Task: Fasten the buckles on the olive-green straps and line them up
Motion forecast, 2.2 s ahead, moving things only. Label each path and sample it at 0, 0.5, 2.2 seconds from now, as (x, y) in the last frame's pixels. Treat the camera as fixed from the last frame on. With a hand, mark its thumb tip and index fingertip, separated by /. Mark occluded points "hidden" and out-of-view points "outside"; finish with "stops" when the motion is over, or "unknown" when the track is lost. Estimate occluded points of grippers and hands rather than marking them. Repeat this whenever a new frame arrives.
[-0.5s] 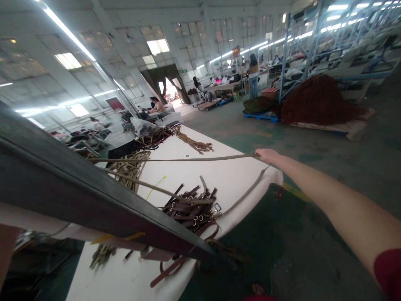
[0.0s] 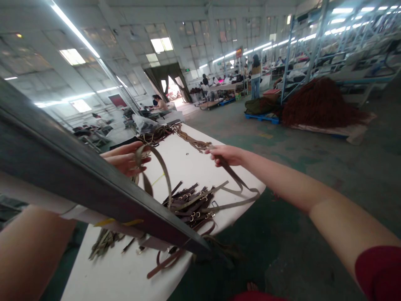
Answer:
olive-green strap with buckle: (222, 165) (180, 159) (212, 243)
right hand: (209, 152)/(207, 154) (174, 146)/(176, 146) (231, 265)/(228, 243)

